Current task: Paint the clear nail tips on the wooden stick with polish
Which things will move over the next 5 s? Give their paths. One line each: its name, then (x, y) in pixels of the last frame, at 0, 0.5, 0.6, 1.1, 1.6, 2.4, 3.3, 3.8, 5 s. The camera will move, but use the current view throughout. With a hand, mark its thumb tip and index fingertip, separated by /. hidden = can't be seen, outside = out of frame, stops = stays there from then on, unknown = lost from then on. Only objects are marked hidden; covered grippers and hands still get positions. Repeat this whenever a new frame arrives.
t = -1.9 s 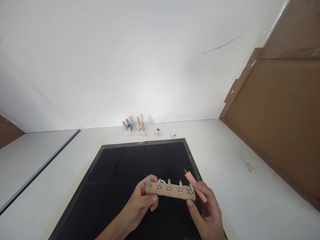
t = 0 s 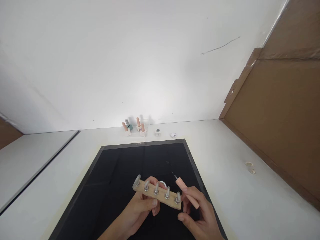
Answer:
wooden stick with clear nail tips: (157, 193) (158, 193) (158, 193) (158, 193) (158, 193) (160, 193) (164, 200) (165, 201) (165, 203)
pink nail polish brush cap: (186, 191) (191, 193) (193, 194) (196, 198) (198, 201) (203, 195) (201, 201) (198, 200) (201, 196)
left hand: (158, 200)/(158, 191) (156, 196)/(159, 186) (156, 196)/(159, 185) (156, 196)/(160, 186) (156, 197)/(159, 185) (159, 196)/(161, 187) (165, 209)/(165, 192) (166, 213)/(165, 194) (166, 215)/(165, 194)
right hand: (183, 212)/(181, 191) (196, 200)/(188, 191) (197, 200)/(189, 191) (199, 202)/(193, 194) (198, 202)/(192, 198) (204, 203)/(203, 193) (204, 201)/(198, 195) (199, 202)/(194, 197) (203, 192)/(196, 191)

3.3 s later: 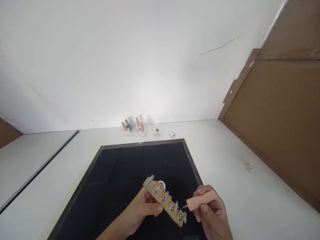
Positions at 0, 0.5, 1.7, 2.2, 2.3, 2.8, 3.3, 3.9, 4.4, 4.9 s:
wooden stick with clear nail tips: (163, 200) (164, 201) (164, 202) (165, 201) (165, 202) (164, 202) (164, 200) (164, 199) (157, 185) (155, 182)
pink nail polish brush cap: (199, 201) (197, 200) (199, 196) (197, 198) (196, 197) (196, 191) (197, 193) (194, 192) (200, 182) (197, 182)
left hand: (164, 209)/(164, 192) (165, 213)/(164, 194) (165, 215)/(164, 194) (167, 213)/(165, 194) (167, 213)/(165, 194) (166, 214)/(164, 194) (167, 207)/(166, 198) (167, 209)/(166, 199) (159, 188)/(158, 180) (154, 182)/(158, 176)
right hand: (203, 201)/(197, 195) (198, 202)/(192, 196) (202, 191)/(195, 191) (199, 197)/(193, 194) (198, 195)/(193, 192) (198, 187)/(192, 186) (198, 188)/(192, 190) (194, 188)/(191, 190) (201, 182)/(196, 180) (199, 186)/(195, 179)

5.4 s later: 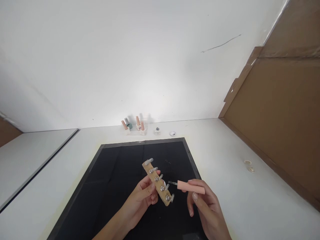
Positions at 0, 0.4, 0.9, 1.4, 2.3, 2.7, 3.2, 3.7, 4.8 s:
left hand: (156, 182)/(160, 173) (156, 184)/(159, 174) (157, 188)/(160, 176) (156, 189)/(160, 178) (156, 187)/(160, 176) (155, 184)/(159, 174) (155, 184)/(159, 174) (155, 184)/(159, 175) (156, 189)/(158, 178)
right hand: (194, 190)/(187, 184) (193, 192)/(185, 186) (193, 187)/(185, 184) (193, 183)/(187, 180) (193, 183)/(187, 180) (195, 180)/(188, 180) stops

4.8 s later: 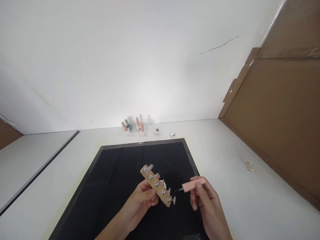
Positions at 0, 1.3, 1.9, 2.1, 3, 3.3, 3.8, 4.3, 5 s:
wooden stick with clear nail tips: (157, 185) (158, 186) (158, 188) (158, 188) (158, 188) (158, 189) (159, 188) (158, 189) (159, 191)
pink nail polish brush cap: (193, 185) (194, 193) (192, 192) (192, 192) (190, 193) (192, 188) (190, 193) (193, 190) (192, 186)
left hand: (157, 189)/(159, 179) (158, 191)/(160, 180) (158, 191)/(161, 180) (158, 191)/(161, 180) (158, 191)/(161, 180) (158, 191)/(161, 180) (158, 192)/(162, 181) (159, 192)/(162, 181) (160, 197)/(163, 184)
right hand: (197, 181)/(189, 181) (198, 192)/(189, 187) (196, 191)/(187, 187) (195, 190)/(187, 186) (193, 191)/(186, 187) (194, 186)/(188, 182) (192, 191)/(186, 187) (196, 188)/(190, 184) (195, 184)/(190, 182)

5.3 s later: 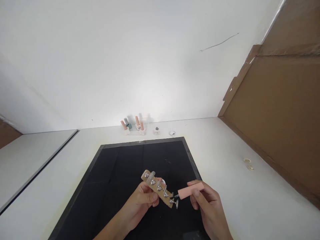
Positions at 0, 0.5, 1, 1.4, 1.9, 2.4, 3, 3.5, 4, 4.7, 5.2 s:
wooden stick with clear nail tips: (158, 189) (158, 190) (159, 189) (160, 189) (161, 190) (160, 190) (160, 191) (164, 197) stops
pink nail polish brush cap: (190, 191) (193, 184) (191, 190) (192, 193) (191, 192) (193, 187) (194, 184) (191, 194) (190, 192) (191, 194) (193, 187)
left hand: (159, 194)/(162, 181) (159, 196)/(162, 183) (158, 191)/(163, 181) (160, 191)/(164, 181) (161, 192)/(164, 182) (160, 193)/(164, 183) (159, 193)/(164, 183) (167, 206)/(168, 192) (166, 207)/(168, 192) (166, 206)/(168, 191) (165, 204)/(169, 192)
right hand: (192, 188)/(186, 186) (195, 181)/(189, 180) (194, 187)/(187, 185) (197, 191)/(188, 187) (194, 192)/(187, 187) (196, 185)/(190, 181) (198, 181)/(190, 180) (196, 191)/(186, 187) (193, 189)/(186, 187) (195, 191)/(186, 188) (196, 182)/(190, 181)

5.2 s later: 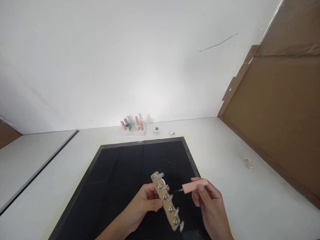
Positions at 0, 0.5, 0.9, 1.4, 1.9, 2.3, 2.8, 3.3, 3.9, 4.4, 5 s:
left hand: (166, 204)/(170, 191) (167, 200)/(172, 193) (168, 201)/(173, 195) (167, 199)/(172, 194) (166, 198)/(172, 194) (165, 196)/(171, 193) (167, 198)/(171, 195) (166, 198)/(171, 193) (166, 198)/(170, 194) (166, 199)/(170, 193) (166, 201)/(170, 192)
right hand: (196, 182)/(190, 180) (195, 189)/(186, 185) (194, 190)/(187, 185) (195, 182)/(189, 180) (193, 188)/(186, 183) (194, 183)/(188, 180) (193, 190)/(186, 185) (191, 188)/(185, 184) (193, 183)/(188, 181) stops

